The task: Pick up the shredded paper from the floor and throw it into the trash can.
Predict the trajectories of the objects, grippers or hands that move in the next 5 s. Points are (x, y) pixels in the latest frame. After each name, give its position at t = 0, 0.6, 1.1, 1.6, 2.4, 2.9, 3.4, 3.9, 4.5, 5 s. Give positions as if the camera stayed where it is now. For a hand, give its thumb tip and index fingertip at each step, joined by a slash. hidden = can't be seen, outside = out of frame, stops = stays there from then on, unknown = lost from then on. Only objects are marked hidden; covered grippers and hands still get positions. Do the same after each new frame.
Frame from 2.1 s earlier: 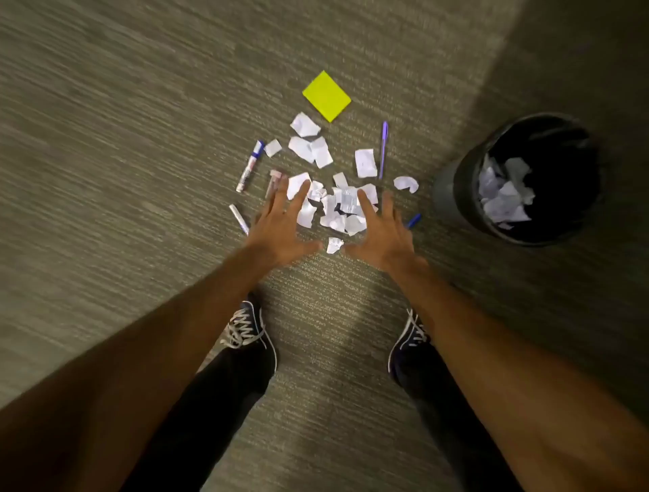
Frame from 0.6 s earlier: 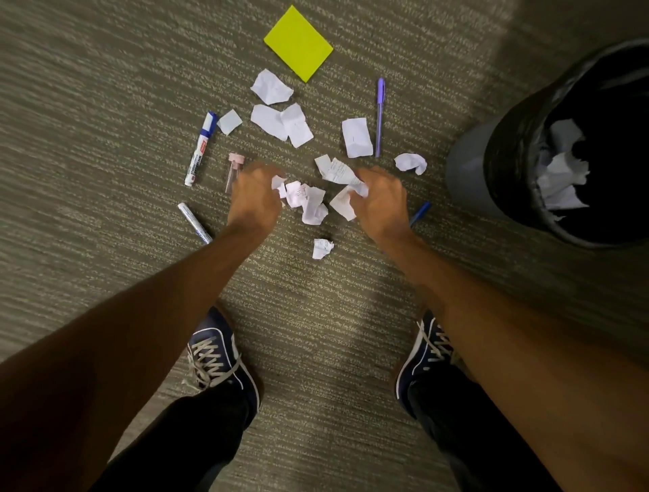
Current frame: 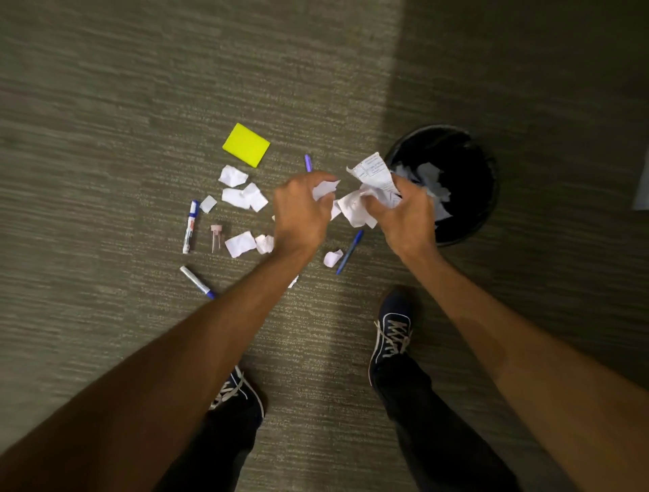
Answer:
large bunch of white paper scraps: (369, 191) (440, 189) (433, 190) hidden hidden hidden hidden hidden hidden hidden
small bunch of white paper scraps: (324, 191) (419, 178) (426, 174) hidden hidden hidden hidden hidden hidden hidden
bunch of torn white paper: (248, 243) (248, 243) (248, 243) (248, 243) (248, 243) (241, 246) (242, 250) (251, 234) (429, 193) (447, 196)
rectangular white paper scrap: (298, 195) (298, 195) (298, 195) (298, 195) (298, 195) (282, 206) (283, 218) (289, 211) (421, 205) (440, 205)
left hand: (329, 194)/(331, 175) (421, 187)/(425, 171) (435, 176)/(433, 152) (323, 228)/(312, 211) (287, 252)/(258, 220) (265, 250)/(252, 228) (245, 255)/(244, 237) (250, 235)/(250, 220) (385, 203)/(406, 176) (426, 207)/(449, 169)
right hand: (364, 194)/(369, 185) (439, 194)/(446, 180) (441, 196)/(444, 185) (391, 196)/(388, 175) (286, 237)/(278, 196) (273, 232)/(271, 205) (289, 232)/(275, 221) (305, 223)/(294, 221) (446, 210)/(437, 198) (463, 202)/(452, 186)

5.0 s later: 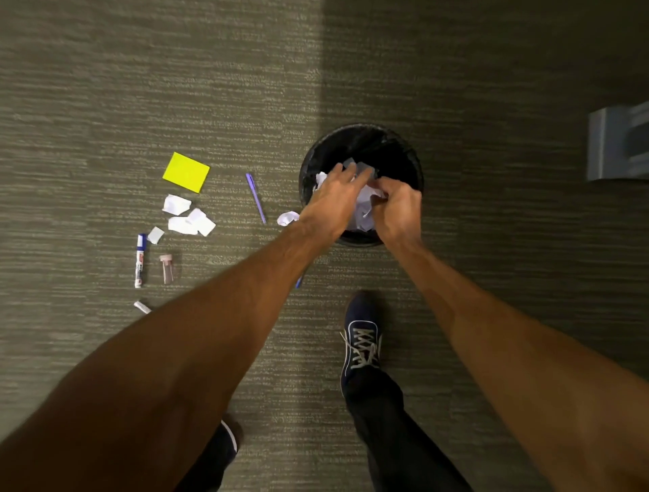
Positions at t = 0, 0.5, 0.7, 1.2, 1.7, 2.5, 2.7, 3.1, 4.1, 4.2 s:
crumpled white paper scrap: (250, 300) (250, 300) (250, 300) (248, 293) (251, 271) (252, 257) (242, 253) (258, 222) hidden hidden
crumpled white paper scrap: (290, 273) (290, 273) (290, 273) (286, 267) (286, 251) (275, 229) (272, 223) (320, 220) hidden hidden
curled white paper scrap: (288, 218) (288, 218) (288, 218) (288, 218) (288, 218) (279, 216) (276, 215) (299, 196) hidden hidden
left hand: (349, 207)/(365, 166) (270, 212)/(269, 187) (244, 279)/(229, 249) (251, 309)/(249, 282) (248, 279)/(246, 261) (247, 262)/(245, 245) (236, 258)/(234, 242) (252, 235)/(250, 215) (302, 180)/(294, 160) (267, 192)/(259, 172)
right hand: (383, 197)/(372, 183) (346, 221)/(333, 206) (295, 274)/(286, 264) (291, 284)/(272, 268) (289, 257)/(274, 239) (287, 232)/(279, 228) (269, 235)/(261, 229) (294, 207)/(292, 191) (349, 180)/(347, 149) (308, 195)/(304, 164)

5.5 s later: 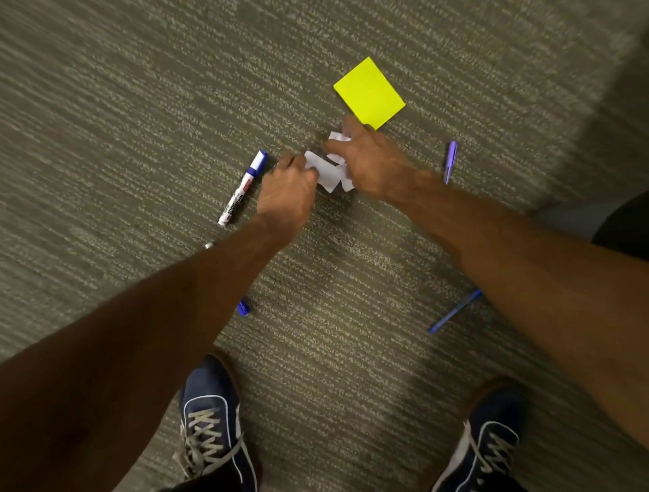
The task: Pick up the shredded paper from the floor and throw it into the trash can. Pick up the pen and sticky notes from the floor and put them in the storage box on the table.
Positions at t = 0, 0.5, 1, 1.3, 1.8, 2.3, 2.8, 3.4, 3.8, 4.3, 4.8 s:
blue pen: (455, 310) (455, 310) (455, 310) (455, 310) (455, 310) (455, 310) (455, 310) (455, 310) (459, 302) (475, 260) (454, 188)
cluster of flat white paper scraps: (332, 167) (338, 175) (484, 180) outside outside hidden hidden hidden hidden hidden hidden
left hand: (298, 188)/(303, 172) (302, 179)/(305, 171) (428, 176)/(435, 169) outside outside outside (644, 372)/(641, 206) (463, 276)/(469, 204) (457, 202)/(422, 180) (447, 193)/(452, 193) (436, 196)/(442, 195)
right hand: (352, 173)/(338, 154) (363, 174)/(354, 171) (558, 195)/(520, 164) outside outside outside outside (475, 300)/(501, 288) (464, 286)/(486, 280) (479, 244)/(496, 223) (457, 168)/(463, 144)

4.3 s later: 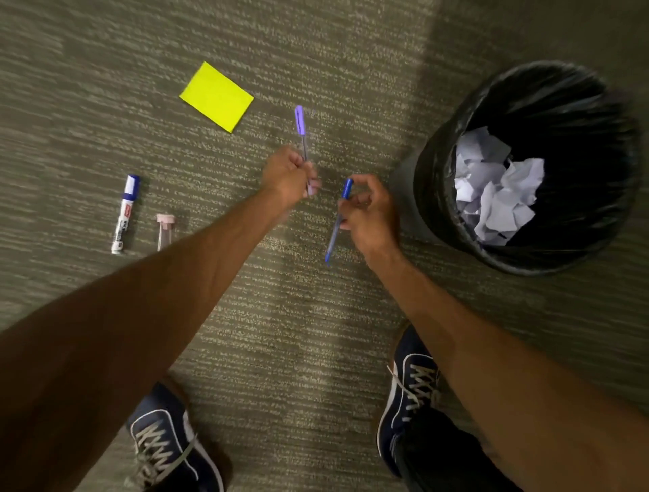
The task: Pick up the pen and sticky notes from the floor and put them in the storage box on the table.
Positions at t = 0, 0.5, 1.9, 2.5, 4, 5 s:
yellow sticky note pad: (216, 96) (216, 96) (211, 104) outside hidden hidden
purple pen: (304, 149) (260, 146) (193, 142) outside hidden hidden
blue pen: (338, 221) (278, 168) (207, 149) (75, 32) hidden hidden
left hand: (306, 169)/(304, 168) (266, 176)/(268, 174) (211, 164)/(207, 154) (90, 56)/(64, 31) unknown
right hand: (341, 206)/(346, 184) (274, 148)/(275, 125) (229, 114)/(233, 106) (178, 66)/outside unknown

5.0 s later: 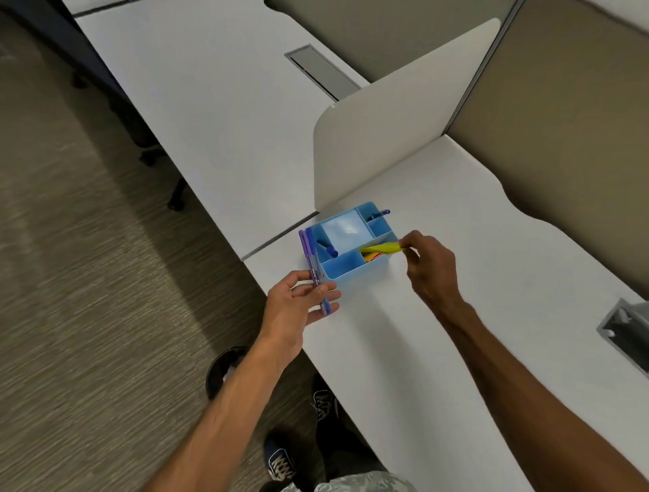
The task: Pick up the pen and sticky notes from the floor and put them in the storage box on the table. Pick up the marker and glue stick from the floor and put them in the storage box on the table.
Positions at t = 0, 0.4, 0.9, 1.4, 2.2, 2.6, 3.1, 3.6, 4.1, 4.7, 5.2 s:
purple pen: (311, 268) (317, 257) (321, 263) (320, 269) (359, 255) (399, 193) (381, 204) (372, 204) (372, 204) hidden hidden
blue pen: (317, 272) (323, 260) (327, 265) (326, 273) (361, 255) (401, 195) (382, 208) (379, 208) (379, 208) hidden hidden
left hand: (329, 284)/(322, 274) (333, 274)/(324, 267) (334, 281)/(327, 271) (332, 287)/(326, 276) (348, 282)/(344, 268) (343, 265)/(317, 237) (326, 283)/(300, 250) (320, 289)/(294, 257) (269, 318)/(235, 287) outside outside
right hand: (401, 252)/(405, 249) (389, 248)/(393, 242) (393, 253)/(395, 246) (393, 256)/(389, 244) (367, 245)/(364, 239) (405, 187)/(409, 183) (379, 201)/(383, 198) (383, 192)/(388, 185) (313, 258)/(313, 222) (167, 441)/(147, 397) outside

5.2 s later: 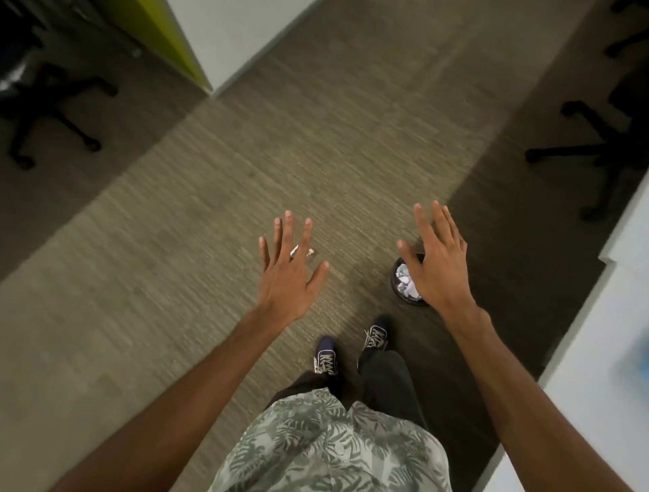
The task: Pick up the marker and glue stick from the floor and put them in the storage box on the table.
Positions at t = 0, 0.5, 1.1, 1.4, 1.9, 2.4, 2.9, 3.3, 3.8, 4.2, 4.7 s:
blue-capped marker with red label: (295, 251) (295, 251) (295, 251) (295, 251) (295, 251) (295, 251) (305, 240) (307, 239) (301, 230) (312, 208) (371, 181)
white marker with blue cap: (287, 270) (287, 270) (287, 270) (287, 270) (288, 271) (288, 242) (303, 236) (304, 236) (297, 229) (306, 206) (364, 177)
clear glue stick with pink cap: (309, 255) (309, 255) (309, 255) (309, 255) (307, 255) (308, 250) (316, 253) (320, 254) (319, 235) (340, 206) (417, 193)
left hand: (324, 263)/(306, 223) (288, 227)/(264, 203) (283, 254)/(267, 246) (291, 266)/(277, 263) (287, 263)/(282, 265) (289, 242)/(286, 243) (305, 245)/(297, 235) (304, 240)/(302, 236) (301, 224)/(305, 225) (314, 200)/(319, 201) (380, 172)/(383, 172)
right hand: (402, 242)/(420, 208) (330, 212)/(332, 186) (307, 239)/(309, 233) (303, 253)/(309, 250) (302, 251)/(313, 247) (305, 248)/(309, 243) (313, 251)/(318, 248) (317, 252)/(319, 248) (316, 231)/(316, 228) (338, 201)/(338, 196) (419, 187)/(419, 182)

